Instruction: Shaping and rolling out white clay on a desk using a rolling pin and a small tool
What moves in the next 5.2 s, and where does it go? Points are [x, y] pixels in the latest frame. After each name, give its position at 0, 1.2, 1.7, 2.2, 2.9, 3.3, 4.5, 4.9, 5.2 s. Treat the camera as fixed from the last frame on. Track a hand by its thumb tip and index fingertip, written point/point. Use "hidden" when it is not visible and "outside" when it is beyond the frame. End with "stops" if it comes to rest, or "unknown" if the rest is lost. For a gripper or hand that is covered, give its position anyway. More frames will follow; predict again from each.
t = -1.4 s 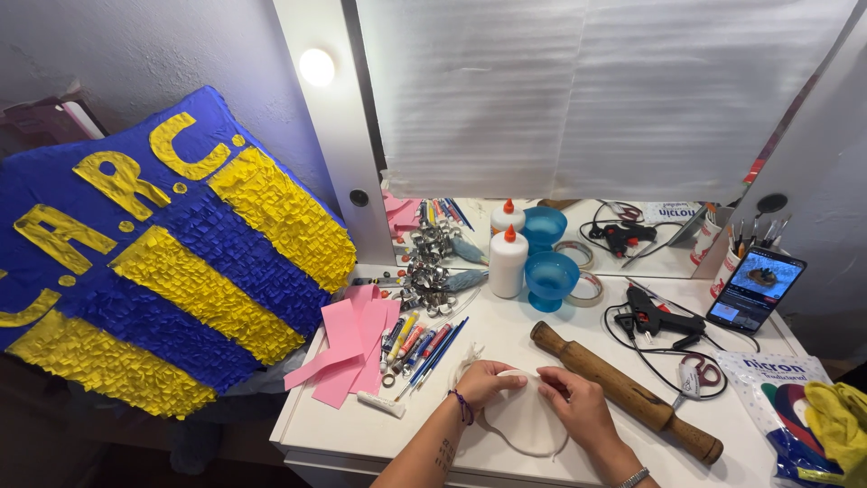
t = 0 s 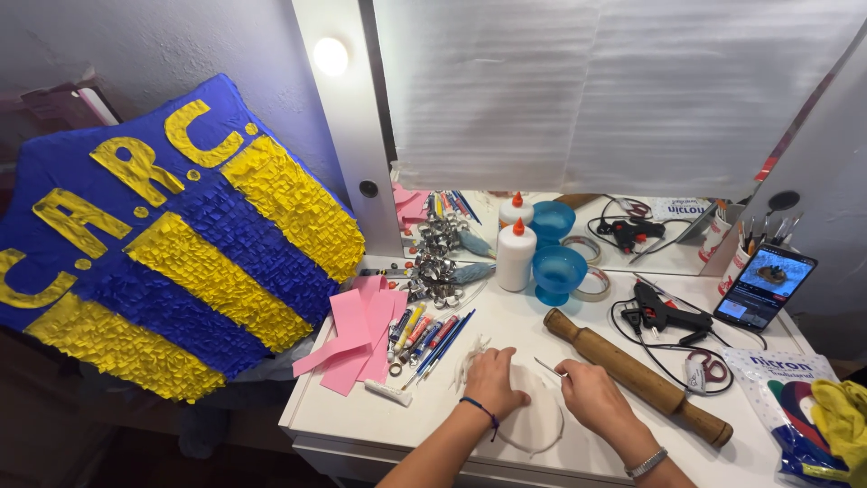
flat white clay slab: [530, 416] [546, 428] stops
thin metal sculpting tool: [553, 370] [550, 386] [550, 386] [550, 389] [561, 400] [562, 401] [577, 380] [580, 344] [582, 375]
small white clay trimming: hidden hidden hidden hidden [548, 394] [548, 394] [557, 376] [505, 331] [483, 348]
left hand: [531, 399]/[511, 350] [563, 449]/[523, 385] [560, 450]/[524, 385] [560, 448]/[523, 385] [560, 452]/[522, 386] [560, 452]/[522, 387] [555, 388]/[547, 349] [499, 328]/[500, 318] [474, 354]/[476, 356]
right hand: [569, 378]/[557, 374] [559, 387]/[553, 386] [559, 387]/[553, 386] [561, 393]/[552, 391] [575, 401]/[567, 406] [584, 399]/[576, 405] [604, 385]/[601, 397] [597, 362]/[584, 349] [600, 388]/[588, 383]

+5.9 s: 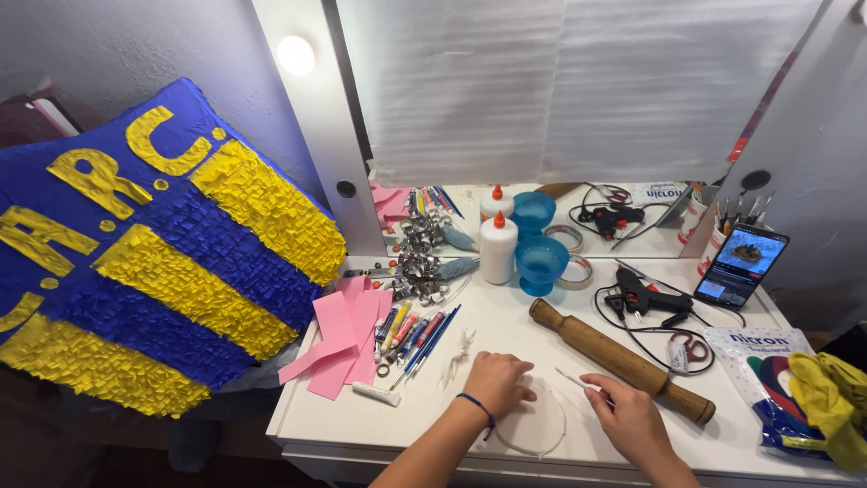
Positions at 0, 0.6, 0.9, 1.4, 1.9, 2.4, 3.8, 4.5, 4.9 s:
flat white clay slab: [531, 420] [534, 420] [529, 419] [540, 382] [534, 394] [537, 391] [547, 402] [530, 431] [496, 444]
thin metal sculpting tool: [578, 382] [552, 381] [569, 371] hidden hidden hidden hidden hidden [582, 386]
left hand: [535, 396]/[530, 375] [538, 412]/[514, 368] [524, 400]/[522, 381] [526, 365]/[523, 346] [531, 365]/[537, 365] [530, 361]/[538, 356] [526, 374]/[534, 364] [509, 424]/[521, 410] [478, 449]/[489, 434]
right hand: [589, 392]/[581, 382] [560, 394]/[545, 385] [580, 382]/[580, 385] [585, 359]/[567, 383] [553, 366]/[549, 333] [561, 362]/[561, 333] [565, 361]/[565, 366] [540, 350]/[544, 358] [483, 361]/[487, 360]

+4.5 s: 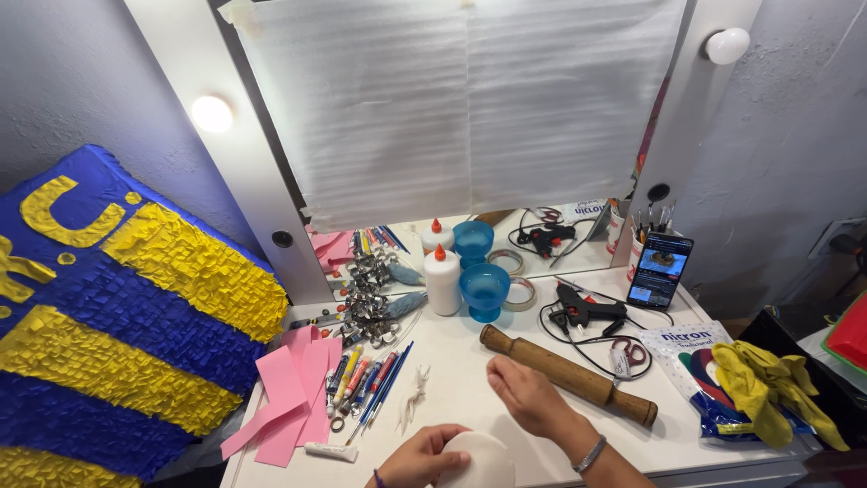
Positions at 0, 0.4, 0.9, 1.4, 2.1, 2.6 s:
flat white clay slab: [477, 464] [448, 482] [447, 473] [435, 462] [459, 422] [467, 420]
left hand: [468, 457]/[480, 440] outside/[451, 471] [445, 474]/[454, 456] [422, 441]/[429, 421] [455, 408]/[453, 387] [447, 377]/[453, 393]
right hand: [489, 376]/[495, 383] [438, 395]/[442, 394] [410, 403]/[411, 400] [418, 398]/[410, 388] [483, 381]/[467, 370] [485, 393]/[484, 384]

